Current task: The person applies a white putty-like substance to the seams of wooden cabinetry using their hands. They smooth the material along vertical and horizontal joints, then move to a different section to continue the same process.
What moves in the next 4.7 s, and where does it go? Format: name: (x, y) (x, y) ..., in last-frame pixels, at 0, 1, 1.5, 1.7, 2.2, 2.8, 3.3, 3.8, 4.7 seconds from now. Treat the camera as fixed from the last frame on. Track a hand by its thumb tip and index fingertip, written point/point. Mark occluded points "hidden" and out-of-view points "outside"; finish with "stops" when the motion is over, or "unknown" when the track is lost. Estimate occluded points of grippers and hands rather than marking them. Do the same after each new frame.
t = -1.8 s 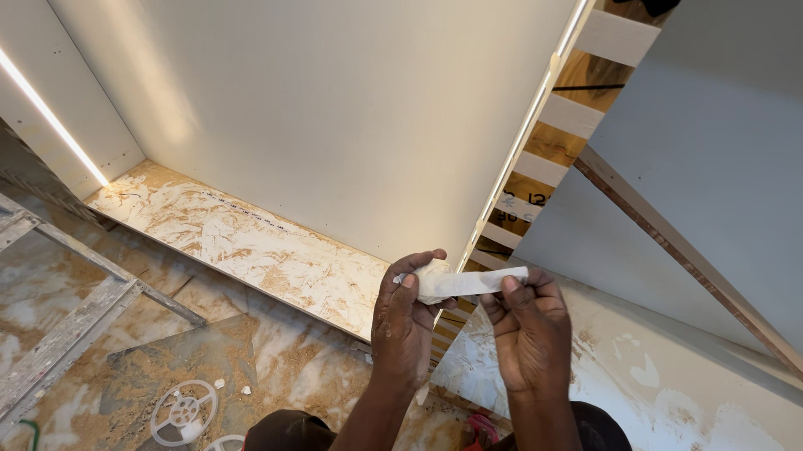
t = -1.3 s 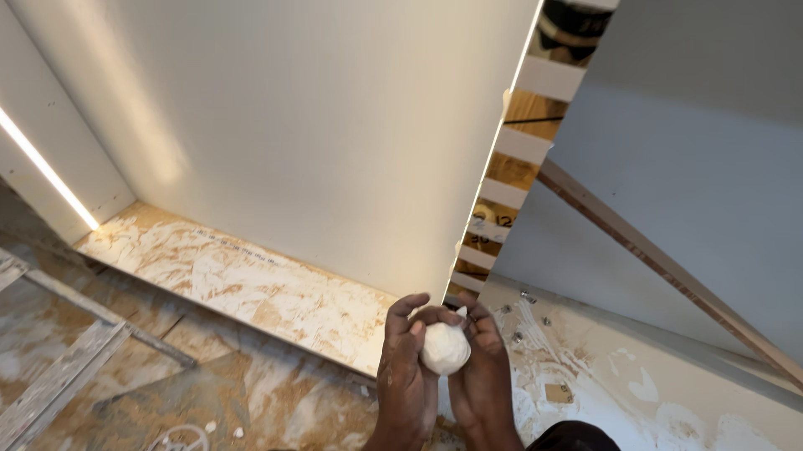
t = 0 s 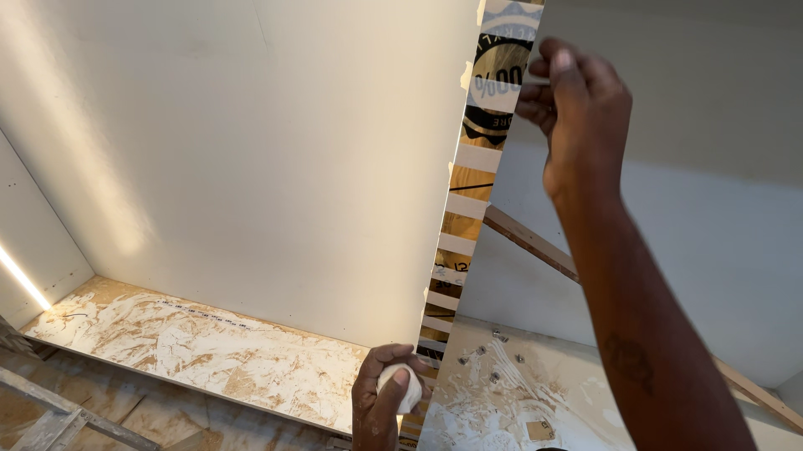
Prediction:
ball of white masking tape: (400, 387) (410, 280) (408, 286) (404, 287) (387, 280) (426, 295) (357, 269) (369, 281) (370, 292)
strip of masking tape: (512, 19) (514, 23) (526, 19) (509, 16) (442, 19) (457, 21) (273, 250) (376, 260) (381, 301)
left hand: (404, 374)/(407, 349) (424, 298)/(401, 254) (425, 301)/(401, 260) (421, 303)/(396, 261) (393, 291)/(381, 253) (427, 304)/(420, 268) (307, 290)/(349, 252) (329, 309)/(356, 253) (341, 289)/(360, 267)
right hand: (558, 61)/(540, 53) (543, 32)/(532, 42) (559, 17)/(577, 29) (533, 15)/(554, 39) (417, 45)/(432, 60) (422, 57)/(418, 75) (307, 206)/(321, 207) (418, 247)/(420, 250) (421, 298)/(429, 299)

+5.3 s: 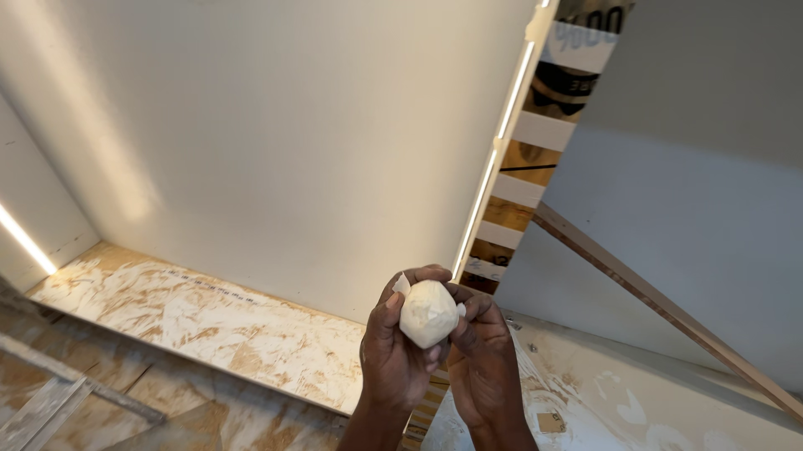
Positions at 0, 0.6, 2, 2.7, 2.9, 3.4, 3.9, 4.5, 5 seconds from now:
ball of white masking tape: (428, 313) (465, 345) (385, 327) (403, 330) (396, 315) (418, 305) (429, 300) (439, 294) (473, 291)
strip of masking tape: (578, 46) (578, 46) (578, 46) (582, 52) (581, 53) hidden hidden (676, 220) (536, 327)
left hand: (388, 290)/(436, 275) (428, 304)/(429, 244) (422, 319)/(393, 274) (418, 315)/(418, 278) (419, 307)/(405, 268) (434, 311)/(422, 269) (439, 302)/(437, 266) (429, 306)/(434, 253) (420, 326)/(455, 255)
right hand: (462, 317)/(465, 314) (495, 366)/(504, 360) (466, 179)/(476, 177) (559, 13)/(568, 25) (528, 9)/(505, 23) (545, 46)/(539, 37) (620, 83)/(604, 74) (756, 239)/(741, 235) (610, 319)/(600, 306)

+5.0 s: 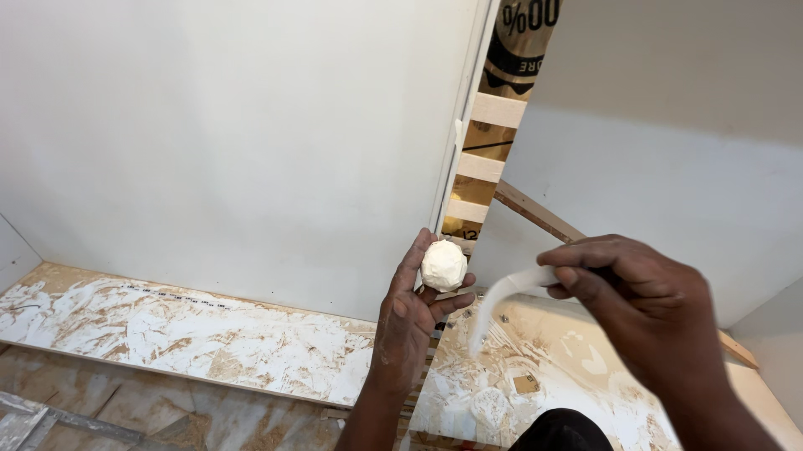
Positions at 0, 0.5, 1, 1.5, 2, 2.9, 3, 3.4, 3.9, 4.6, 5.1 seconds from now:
ball of white masking tape: (443, 266) (441, 264) (445, 281) (458, 302) (486, 313) (468, 325) (465, 329) (453, 312) (458, 317) (455, 303) (423, 292)
strip of masking tape: (502, 291) (464, 277) (476, 283) (459, 315) hidden hidden hidden hidden hidden hidden hidden
strip of masking tape: (498, 110) (498, 110) (498, 110) (498, 110) (498, 110) (498, 110) (498, 110) (498, 110) (497, 112) (505, 111) (468, 124)
left hand: (397, 302)/(423, 235) (453, 297)/(419, 236) (419, 292)/(437, 247) (416, 287)/(453, 268) (451, 299)/(451, 291) (479, 351)/(473, 298) (477, 348)/(475, 301) (473, 321)/(445, 258) (474, 321)/(478, 290) (482, 319)/(470, 278) (444, 296)/(422, 260)
right hand: (564, 275)/(555, 265) (518, 267)/(518, 252) (521, 256)/(510, 252) (493, 282)/(482, 278) (529, 309)/(522, 297) (515, 261)/(496, 256) (526, 214)/(513, 199) (524, 123)/(512, 114) (524, 110)/(517, 118) (534, 117)/(525, 122) (466, 159)/(471, 159)

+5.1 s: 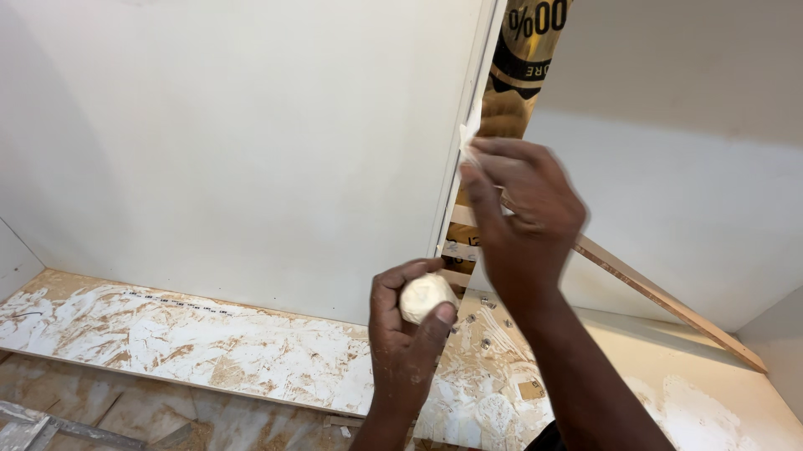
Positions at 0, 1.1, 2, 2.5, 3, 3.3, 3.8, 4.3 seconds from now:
ball of white masking tape: (427, 299) (381, 279) (379, 287) (408, 304) (434, 331) (448, 322) (448, 336) (446, 331)
strip of masking tape: (472, 129) (397, 238) (393, 289) (404, 303) (425, 322) hidden hidden hidden
left hand: (447, 303)/(425, 267) (311, 304)/(369, 245) (355, 283)/(359, 255) (375, 295)/(389, 268) (412, 298)/(382, 260) (416, 309)/(431, 297) (492, 389)/(458, 289) (481, 356)/(464, 303)
right hand: (470, 164)/(475, 164) (449, 256)/(431, 235) (450, 285)/(437, 286) (433, 303)/(423, 297) (453, 343)/(452, 307) (462, 348)/(475, 305) (475, 350)/(481, 319) (486, 327)/(499, 305)

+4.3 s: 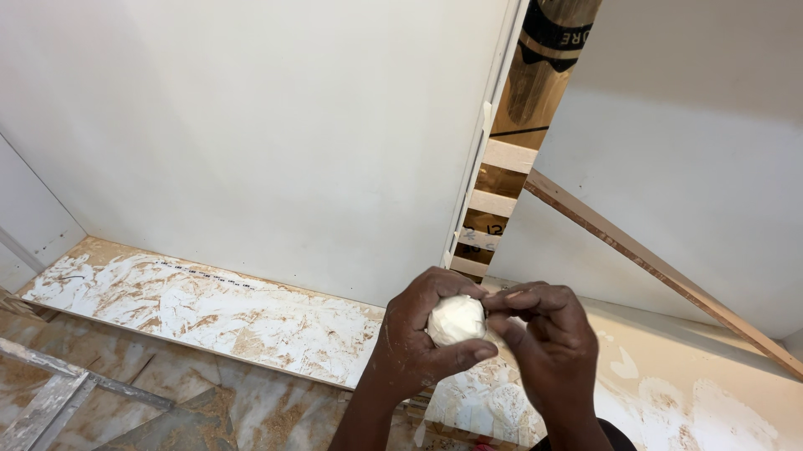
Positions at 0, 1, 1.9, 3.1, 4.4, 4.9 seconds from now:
ball of white masking tape: (457, 322) (428, 315) (398, 299) (391, 261) (391, 254) (408, 280)
strip of masking tape: (509, 157) (512, 157) (522, 162) (378, 242) (433, 268) (441, 292)
left hand: (492, 352)/(478, 294) (444, 297)/(451, 292) (408, 290)/(408, 268) (311, 296)/(379, 218) (355, 255)/(380, 220) (369, 264)/(395, 242)
right hand: (500, 320)/(516, 298) (567, 160)/(559, 157) (567, 184)/(593, 182) (495, 289)/(478, 266) (511, 303)/(496, 281) (482, 280)/(483, 261)

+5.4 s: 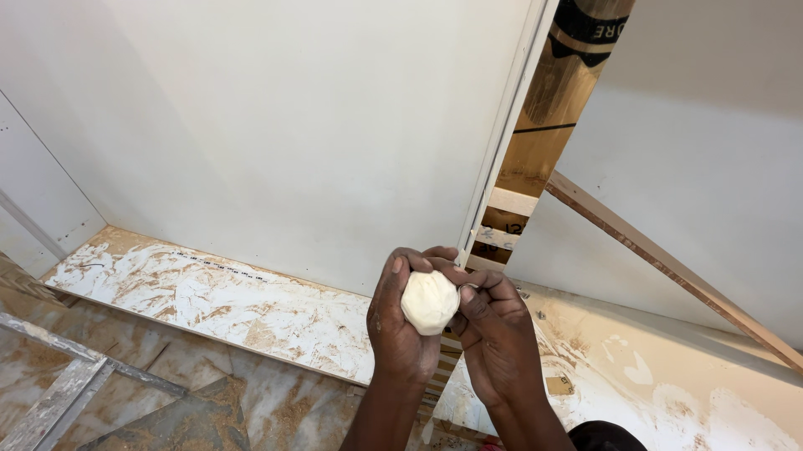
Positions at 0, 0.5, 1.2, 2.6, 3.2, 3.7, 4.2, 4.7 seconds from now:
ball of white masking tape: (429, 301) (442, 318) (475, 314) (457, 262) (461, 268) (467, 270) (473, 269) (462, 263)
left hand: (396, 262)/(423, 269) (421, 260)/(446, 268) (481, 294)/(498, 286) (441, 275)/(440, 225) (464, 279)/(456, 238) (470, 277)/(473, 265) (478, 281)/(475, 255) (470, 270)/(456, 235)
right hand: (469, 288)/(467, 280) (474, 319)/(474, 309) (508, 316)/(523, 291) (534, 210)/(528, 202) (531, 198)/(523, 204) (542, 200)/(532, 199) (563, 210)/(557, 211) (521, 244)/(524, 245)

